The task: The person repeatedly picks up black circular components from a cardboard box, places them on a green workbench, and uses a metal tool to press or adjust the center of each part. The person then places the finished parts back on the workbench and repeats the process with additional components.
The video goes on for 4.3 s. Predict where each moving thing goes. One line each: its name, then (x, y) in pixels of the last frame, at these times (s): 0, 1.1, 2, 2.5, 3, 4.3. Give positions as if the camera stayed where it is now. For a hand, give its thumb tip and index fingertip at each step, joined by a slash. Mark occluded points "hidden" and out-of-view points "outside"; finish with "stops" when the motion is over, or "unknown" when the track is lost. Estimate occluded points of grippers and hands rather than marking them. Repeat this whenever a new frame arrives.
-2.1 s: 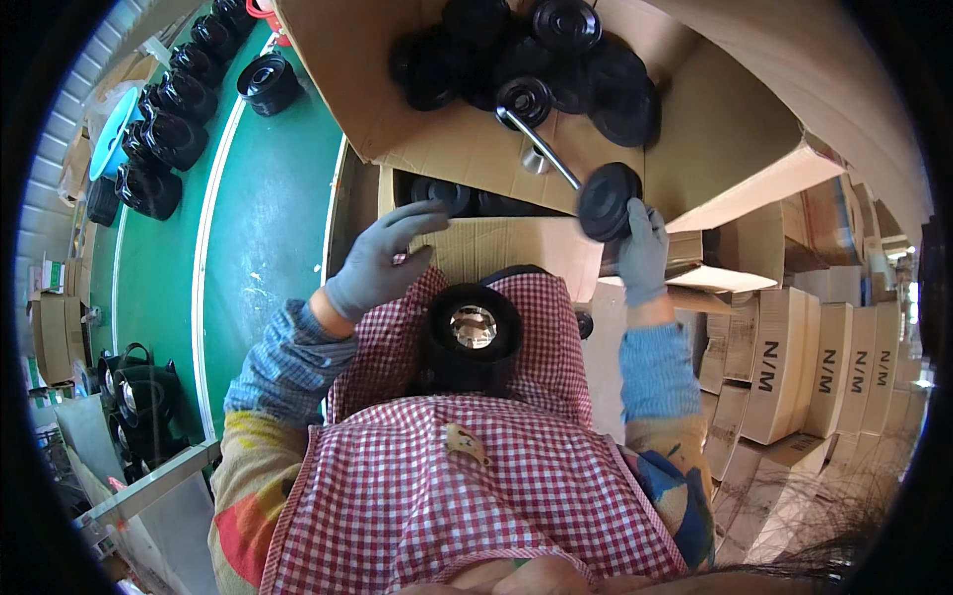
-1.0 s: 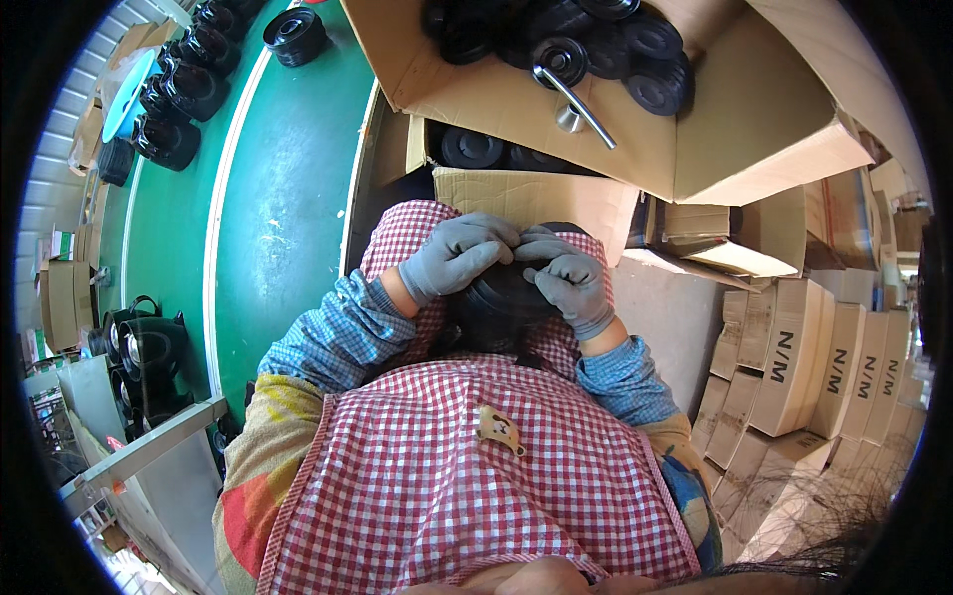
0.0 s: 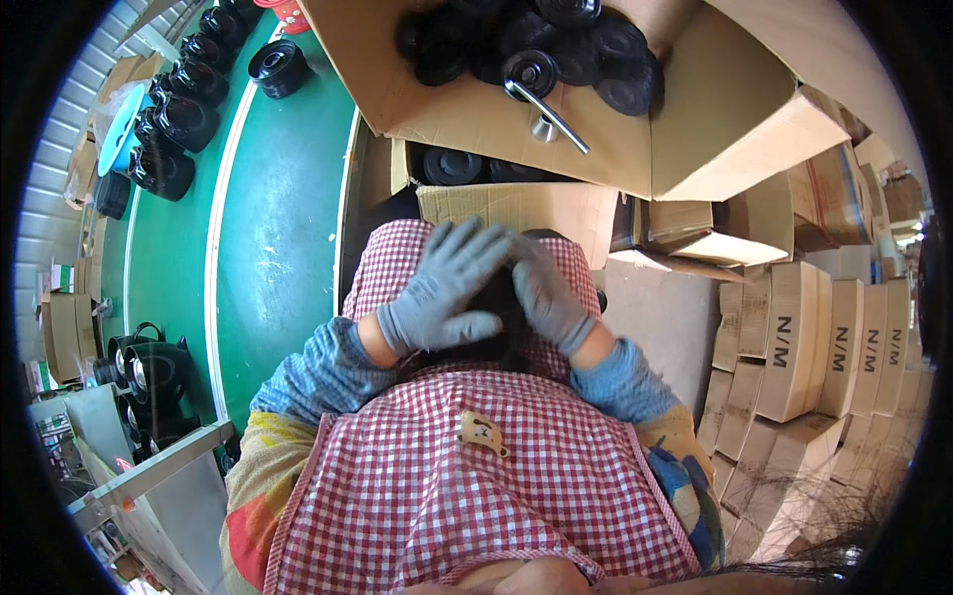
round black plastic base cap: (499, 297) (485, 285) (484, 285) (483, 285) (491, 295) (491, 295)
metal T-handle wrench: (546, 119) (546, 119) (546, 119) (546, 119) (539, 108) (491, 256)
left hand: (498, 322)/(506, 238) (472, 265)/(473, 244) (540, 253)/(542, 244) (508, 265)/(534, 236) (471, 175)/(469, 163) (467, 290)/(460, 264)
right hand: (508, 280)/(503, 243) (515, 330)/(500, 248) (441, 356)/(409, 296) (503, 317)/(471, 272) (540, 125)/(560, 97) (517, 227)/(489, 219)

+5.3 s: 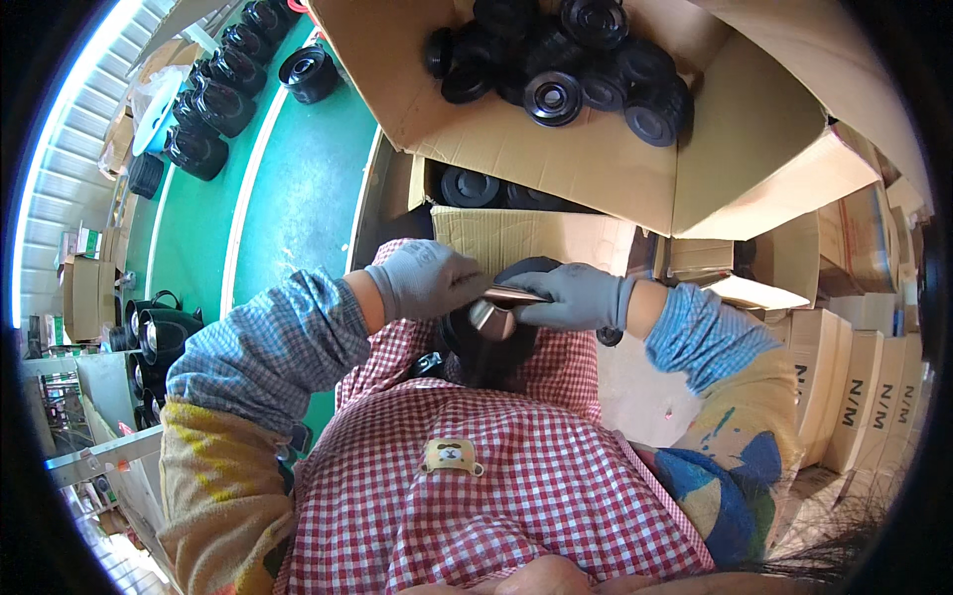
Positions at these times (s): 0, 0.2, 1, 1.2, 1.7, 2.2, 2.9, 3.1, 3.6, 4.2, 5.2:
black thermos jug: (485, 361) (485, 361) (485, 361) (485, 361) (485, 361) (479, 339) (193, 210) (189, 188) (187, 179) stops
round black plastic base cap: (488, 327) (488, 327) (488, 327) (488, 327) (487, 316) (485, 304) hidden hidden hidden hidden hidden
metal T-handle wrench: (497, 302) (499, 292) (453, 273) (466, 269) (491, 271) (602, 142) (586, 161) stops
black thermos jug: (167, 335) (167, 335) (167, 335) (167, 335) (167, 335) (167, 335) (167, 335) (167, 335) (167, 335) (196, 276) (480, 315)
left hand: (479, 287)/(466, 283) (479, 279)/(471, 277) (559, 348)/(554, 329) (570, 344)/(557, 326) (507, 370)/(494, 361) (397, 352)/(423, 342) (209, 232)/(207, 225) (203, 195)/(202, 199) (190, 282)/(163, 281) (228, 306)/(211, 293) (448, 346)/(461, 338)
right hand: (516, 319)/(504, 287) (520, 303)/(496, 239) (555, 200)/(474, 222) (460, 218)/(432, 213) (501, 268)/(508, 264) (616, 162)/(620, 163) (576, 255)/(575, 246) (567, 266)/(568, 257) (540, 262)/(540, 256) (360, 284)/(360, 212) (527, 113)/(526, 83)

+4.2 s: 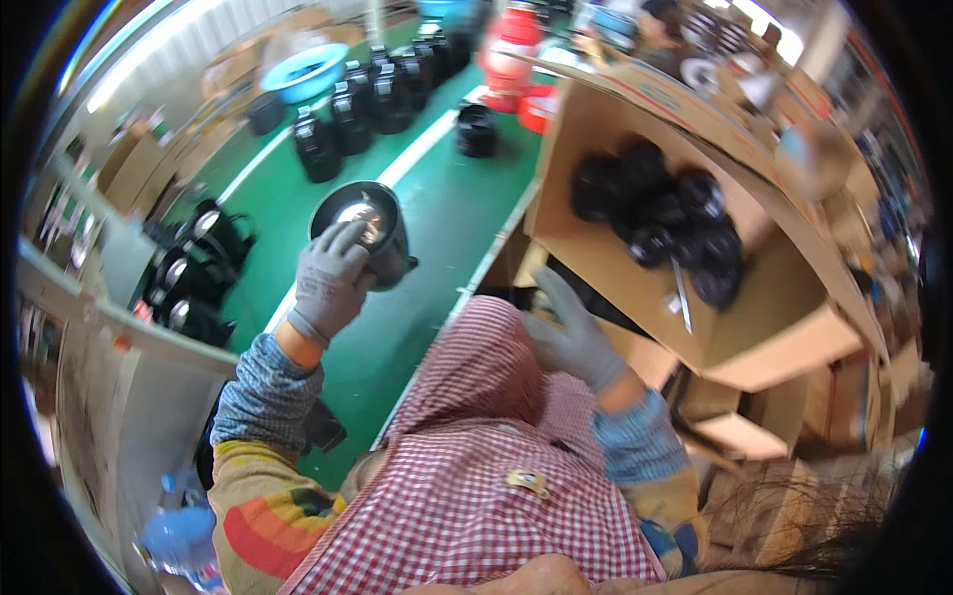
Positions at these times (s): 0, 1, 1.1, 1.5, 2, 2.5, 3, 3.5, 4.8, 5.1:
black thermos jug: (365, 234) (575, 384) (573, 385) (573, 379) (591, 393) (607, 382) stops
round black plastic base cap: hidden hidden hidden (651, 292) (651, 408) (629, 337) (596, 372) (585, 381) (583, 382) (598, 383)
left hand: (368, 279)/(364, 257) (534, 403)/(544, 400) (533, 403)/(546, 405) (536, 403)/(548, 393) (539, 407)/(555, 396) (592, 334)/(616, 313) (589, 341)/(597, 356) (581, 358)/(589, 366) (578, 373)/(591, 370) (587, 404)/(608, 344)
right hand: (526, 322)/(539, 271) (629, 250)/(636, 227) (635, 249)/(637, 230) (670, 288)/(671, 267) (676, 395)/(675, 392) (651, 359)/(649, 332) (614, 386)/(600, 375) (600, 385)/(594, 387) (590, 401)/(589, 388) (617, 373)/(601, 349)

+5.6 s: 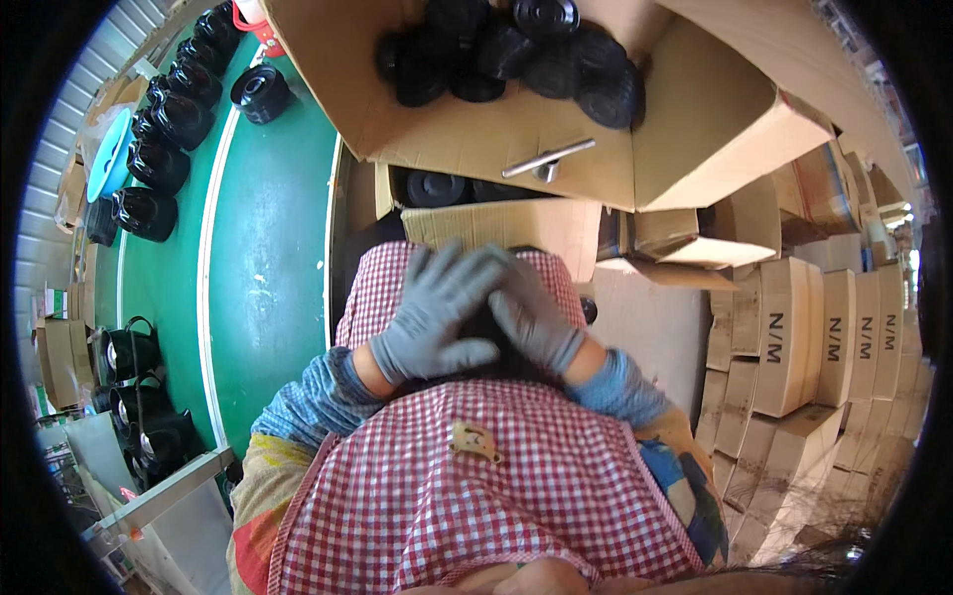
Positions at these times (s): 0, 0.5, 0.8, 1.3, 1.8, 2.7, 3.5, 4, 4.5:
metal T-handle wrench: (548, 161) (548, 161) (548, 161) (548, 161) (548, 161) (528, 173) (479, 285) (478, 289) (492, 278)
round black plastic base cap: (484, 315) (463, 303) (467, 299) (457, 319) (459, 311) (474, 309) stops
left hand: (493, 348)/(492, 267) (462, 297)/(441, 232) (439, 275)/(432, 241) (488, 261)/(494, 257) (482, 259)/(499, 246) (419, 223)/(422, 192) (444, 311)/(435, 293) (468, 275)/(450, 280) (448, 204)/(442, 171)
right hand: (490, 300)/(483, 263) (489, 339)/(466, 296) (480, 373)/(459, 292) (460, 361)/(419, 288) (457, 342)/(421, 288) (548, 186)/(547, 176) (509, 287)/(480, 267) (493, 295)/(468, 270) (534, 223)/(465, 221)

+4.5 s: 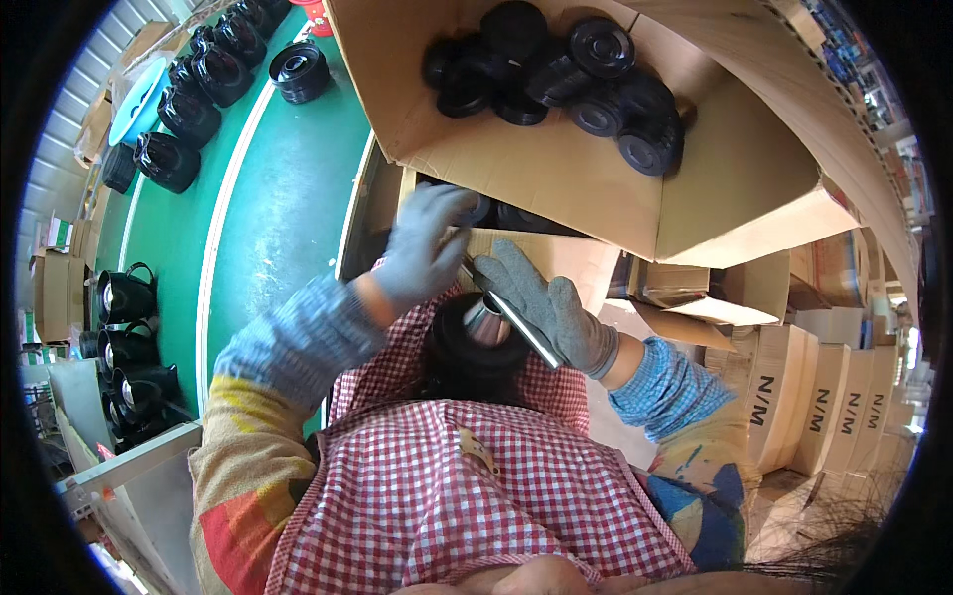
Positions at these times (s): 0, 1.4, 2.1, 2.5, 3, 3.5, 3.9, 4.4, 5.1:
metal T-handle wrench: (503, 312) (499, 298) (599, 166) stops
black thermos jug: (474, 372) (474, 372) (445, 331) (179, 225) (144, 221) (152, 196) stops
round black plastic base cap: (476, 338) (476, 338) (446, 268) hidden hidden hidden hidden hidden hidden
black thermos jug: (125, 295) (125, 295) (125, 295) (125, 295) (125, 295) (126, 281) (283, 285) (467, 377) (470, 382)
left hand: (473, 234)/(474, 199) (447, 297)/(459, 303) (393, 360)/(406, 342) (183, 247)/(185, 244) (156, 236)/(146, 247) (137, 289)/(128, 277) (269, 307)/(261, 291) (420, 327)/(443, 332) (446, 282)/(458, 265)
right hand: (557, 273)/(487, 254) (534, 279)/(532, 275) (575, 192)/(580, 175) (542, 276)/(541, 265) (523, 274)/(525, 267) (507, 278)/(505, 267) (418, 305)/(406, 230) (484, 402)/(490, 361) (638, 125)/(651, 108)

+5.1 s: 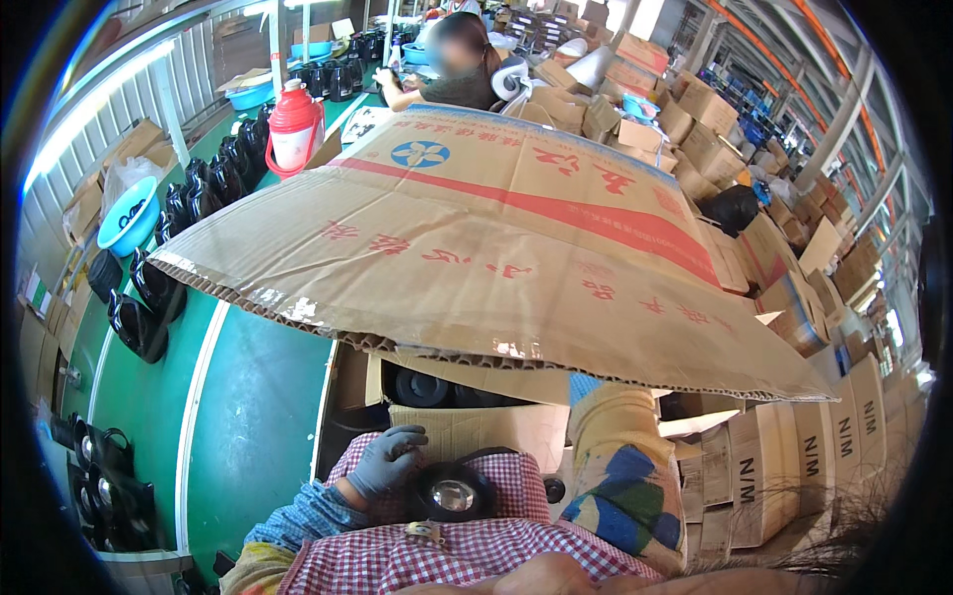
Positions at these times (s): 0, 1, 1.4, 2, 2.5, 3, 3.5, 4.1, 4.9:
round black plastic base cap: hidden (482, 344) (461, 398) (458, 501) (449, 502) (452, 502) (450, 501) (446, 507) (464, 509)
left hand: (415, 456)/(424, 441) (414, 460)/(420, 446) (444, 406)/(426, 364) (437, 476)/(454, 484) (439, 490)/(449, 481) (436, 497)/(447, 486) (432, 480)/(454, 469) (432, 479)/(449, 483) (451, 529)/(463, 476)
right hand: (572, 289)/(581, 269) (504, 339)/(514, 336) (492, 387)/(492, 364) (480, 494)/(474, 500) (471, 491)/(477, 498) (471, 489)/(465, 482) (472, 517)/(465, 480) (463, 521)/(458, 499) (481, 490)/(470, 459)

